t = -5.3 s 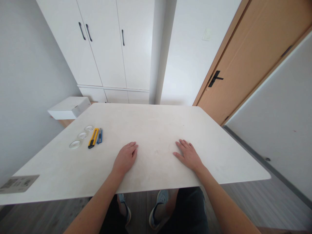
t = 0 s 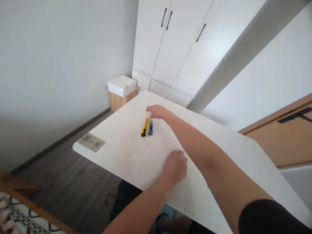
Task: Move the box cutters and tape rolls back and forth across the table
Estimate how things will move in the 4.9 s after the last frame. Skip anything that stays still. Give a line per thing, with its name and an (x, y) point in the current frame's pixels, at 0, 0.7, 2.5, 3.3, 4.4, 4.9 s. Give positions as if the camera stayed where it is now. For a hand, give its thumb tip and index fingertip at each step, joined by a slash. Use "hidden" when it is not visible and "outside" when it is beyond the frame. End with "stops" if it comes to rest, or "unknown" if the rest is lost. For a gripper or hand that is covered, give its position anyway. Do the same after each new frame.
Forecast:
yellow box cutter: (146, 127) (146, 127) (146, 127) (146, 127) (146, 127) (148, 118)
clear tape roll: (149, 112) (206, 157) hidden hidden (260, 172) (260, 172)
clear tape roll: (149, 114) (205, 158) hidden hidden (258, 173) (258, 173)
clear tape roll: (149, 115) (205, 159) hidden (257, 175) stops
right hand: (152, 118)/(148, 112) (207, 163)/(200, 154) unknown

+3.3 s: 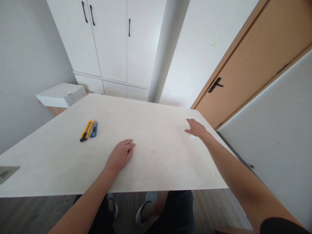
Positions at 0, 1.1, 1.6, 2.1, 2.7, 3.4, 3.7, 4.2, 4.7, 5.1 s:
yellow box cutter: (87, 131) (87, 131) (88, 121) (91, 130) (198, 145) stops
blue box cutter: (94, 129) (94, 129) (94, 129) (94, 129) (94, 129) (94, 129) (94, 129) (96, 128) (199, 151) (199, 149)
right hand: (185, 131)/(185, 122) (136, 135)/(134, 137) (75, 134)/(80, 132) (103, 133)/(103, 131) (204, 146)/(200, 144) (162, 136)/(161, 137) (104, 130)/(109, 132) (102, 131)/(103, 130) (201, 152)/(198, 150) (202, 151)/(199, 149)

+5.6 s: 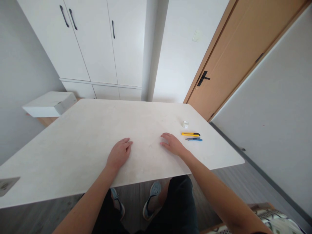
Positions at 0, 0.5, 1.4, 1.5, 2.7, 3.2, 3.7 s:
blue box cutter: (194, 139) (194, 139) (194, 139) (194, 139) (194, 139) (193, 139) (189, 133)
right hand: (162, 142)/(161, 137) (156, 145)/(155, 138) (156, 145)/(155, 138) (156, 145)/(155, 138) (161, 142)/(159, 137) (195, 141)/(190, 138) (192, 135)/(188, 133)

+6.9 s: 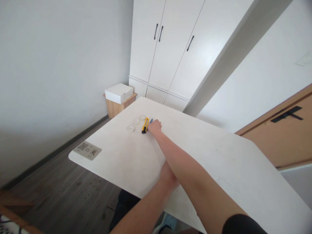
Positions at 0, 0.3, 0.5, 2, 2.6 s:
left hand: (180, 159)/(189, 157) (181, 166)/(184, 165) stops

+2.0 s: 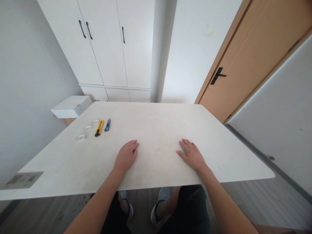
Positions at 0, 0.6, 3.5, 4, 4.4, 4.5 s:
clear tape roll: (88, 128) (88, 128) (90, 117) (95, 120) (95, 123) (95, 123)
clear tape roll: (81, 137) (81, 137) (89, 115) (95, 119) (95, 121) (95, 122)
right hand: (178, 151)/(179, 142) (178, 151)/(179, 142) (90, 120)/(86, 117) (96, 122)/(92, 121) stops

